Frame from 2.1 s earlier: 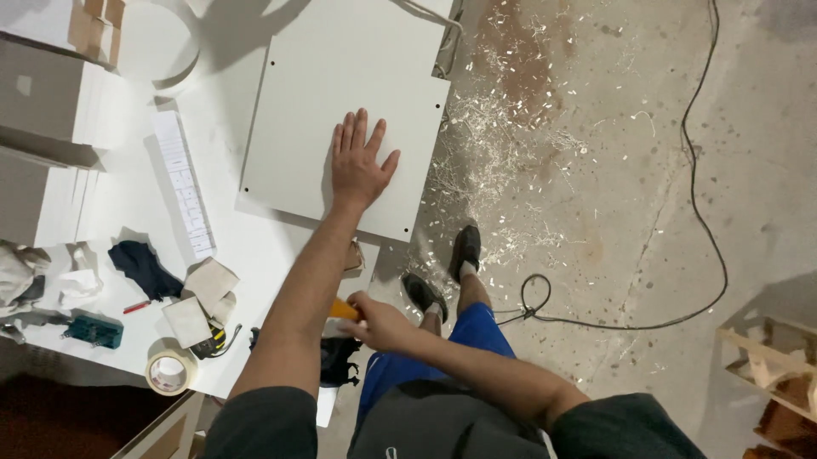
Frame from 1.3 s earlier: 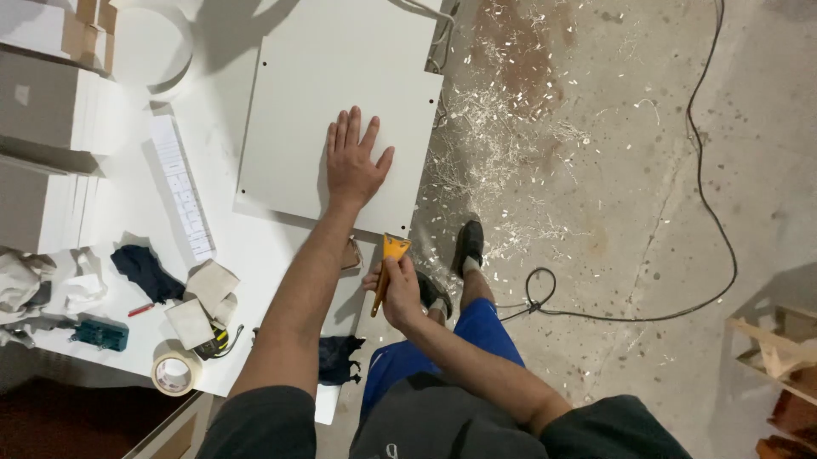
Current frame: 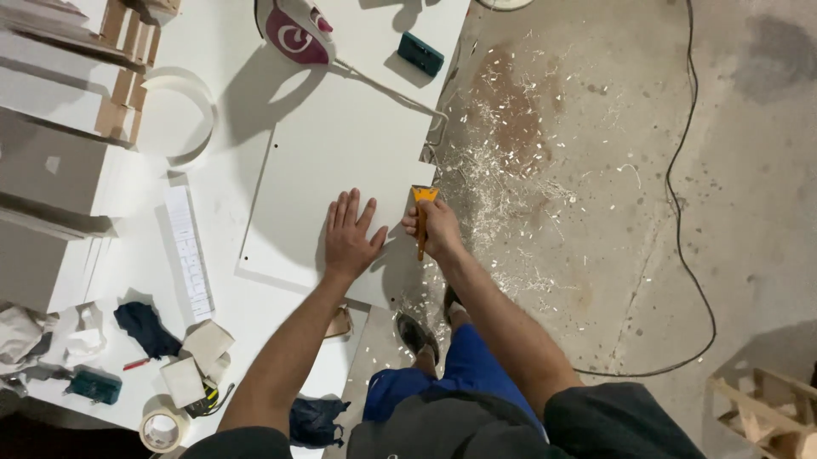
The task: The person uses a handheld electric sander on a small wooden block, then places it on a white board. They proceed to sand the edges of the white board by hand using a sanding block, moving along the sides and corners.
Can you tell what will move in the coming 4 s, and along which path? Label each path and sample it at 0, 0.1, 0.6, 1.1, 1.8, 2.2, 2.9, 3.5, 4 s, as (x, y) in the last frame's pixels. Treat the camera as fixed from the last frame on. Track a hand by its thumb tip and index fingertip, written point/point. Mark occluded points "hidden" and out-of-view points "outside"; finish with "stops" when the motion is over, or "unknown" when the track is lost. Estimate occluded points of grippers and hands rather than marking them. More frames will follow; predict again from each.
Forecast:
yellow plastic scraper: (423, 214) (423, 214) (422, 211) (427, 205) (465, 262) (443, 315) (324, 367) stops
small wooden sanding block: (337, 323) (337, 323) (337, 323) (337, 323) (337, 323) (337, 323) (315, 325) (409, 304) (423, 219)
left hand: (387, 225)/(375, 200) (387, 225)/(375, 199) (387, 224)/(375, 198) (387, 225)/(375, 199) (472, 249)/(465, 237) (401, 330)/(394, 342) (265, 332)/(257, 337) (376, 208)/(363, 186) (389, 216)/(371, 187)
right hand: (423, 200)/(422, 202) (423, 201)/(421, 202) (421, 199)/(418, 200) (425, 192)/(423, 193) (462, 267)/(462, 247) (438, 333)/(439, 305) (326, 341)/(315, 318) (402, 310)/(404, 297) (411, 228)/(416, 214)

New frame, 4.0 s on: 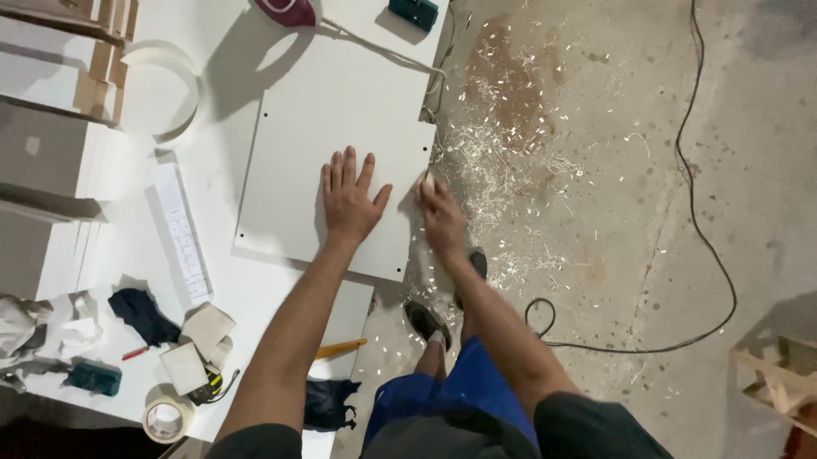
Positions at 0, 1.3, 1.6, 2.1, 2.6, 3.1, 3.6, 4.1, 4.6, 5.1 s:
small wooden sanding block: (426, 186) (437, 114) (436, 119) (408, 250) (408, 217) (428, 119) (433, 144) (414, 236) (411, 249) (422, 188)
right hand: (415, 197)/(419, 182) (425, 129)/(431, 110) (422, 132)/(428, 114) (405, 268)/(404, 255) (409, 221)/(405, 207) (417, 137)/(413, 122) (416, 157)/(425, 140) (408, 249)/(408, 236) (404, 264)/(404, 250) (413, 204)/(416, 186)

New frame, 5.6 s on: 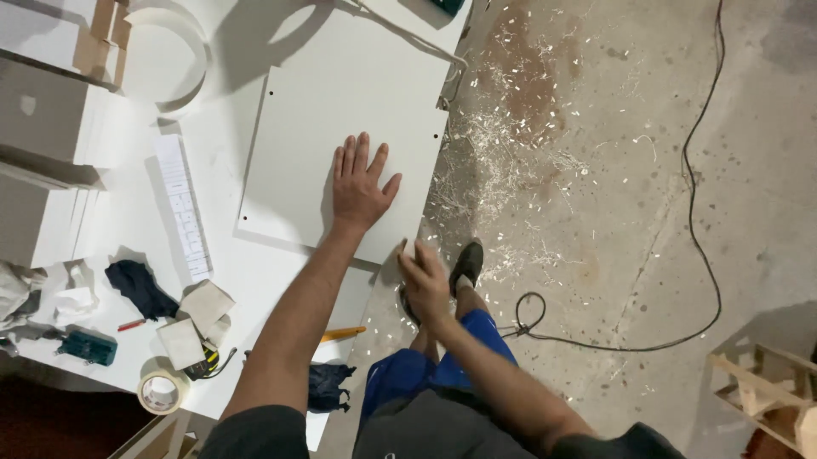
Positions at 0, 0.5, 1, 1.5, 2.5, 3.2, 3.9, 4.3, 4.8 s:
small wooden sanding block: (408, 251) (412, 232) (414, 224) (414, 219) (415, 204) (340, 312) stops
left hand: (400, 173)/(386, 145) (400, 172)/(385, 144) (400, 172)/(386, 145) (399, 171)/(385, 144) (395, 174)/(383, 147) (380, 166)/(376, 149) stops
right hand: (402, 262)/(399, 253) (407, 247)/(403, 237) (406, 237)/(404, 226) (408, 233)/(403, 223) (395, 220)/(395, 216) (396, 258)/(380, 227) (393, 229)/(404, 228) (400, 266)/(407, 255) (409, 245)/(411, 245)

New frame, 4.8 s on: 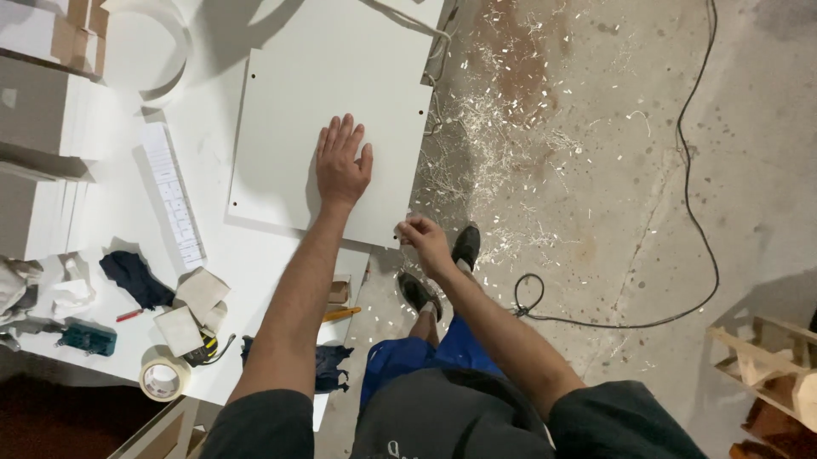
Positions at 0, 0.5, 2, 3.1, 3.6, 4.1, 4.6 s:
small wooden sanding block: (336, 292) hidden (401, 244) (418, 135) (384, 278) (337, 280) (337, 280)
right hand: (399, 223)/(402, 223) (318, 308)/(311, 290) (401, 259)/(393, 249) (414, 151)/(411, 139) (386, 293)/(378, 287) (357, 259)/(359, 253) (391, 235)/(399, 222)

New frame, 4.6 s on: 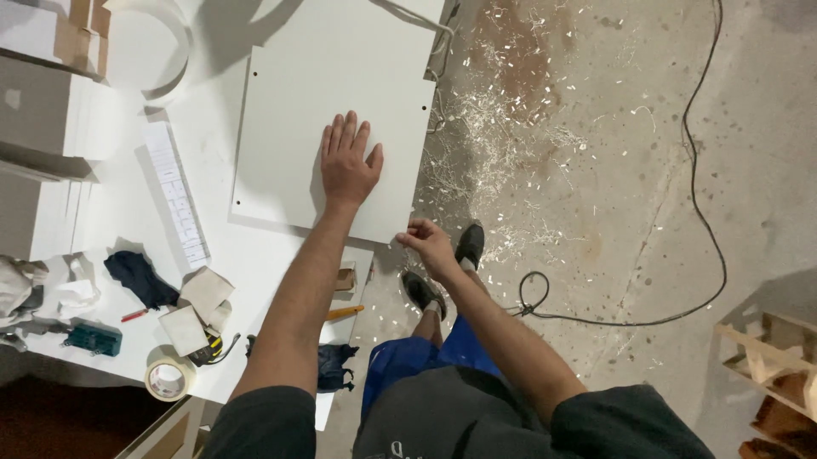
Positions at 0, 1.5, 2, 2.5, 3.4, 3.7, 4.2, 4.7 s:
small wooden sanding block: (342, 279) (416, 220) (415, 218) (440, 85) (405, 224) (430, 108) (433, 97) (400, 237)
right hand: (395, 236)/(403, 222) (410, 232)/(412, 220) (409, 229)/(410, 218) (432, 102)/(435, 85) (398, 236)/(396, 227) (417, 128)/(416, 114) (428, 110)/(428, 87) (397, 251)/(390, 242)

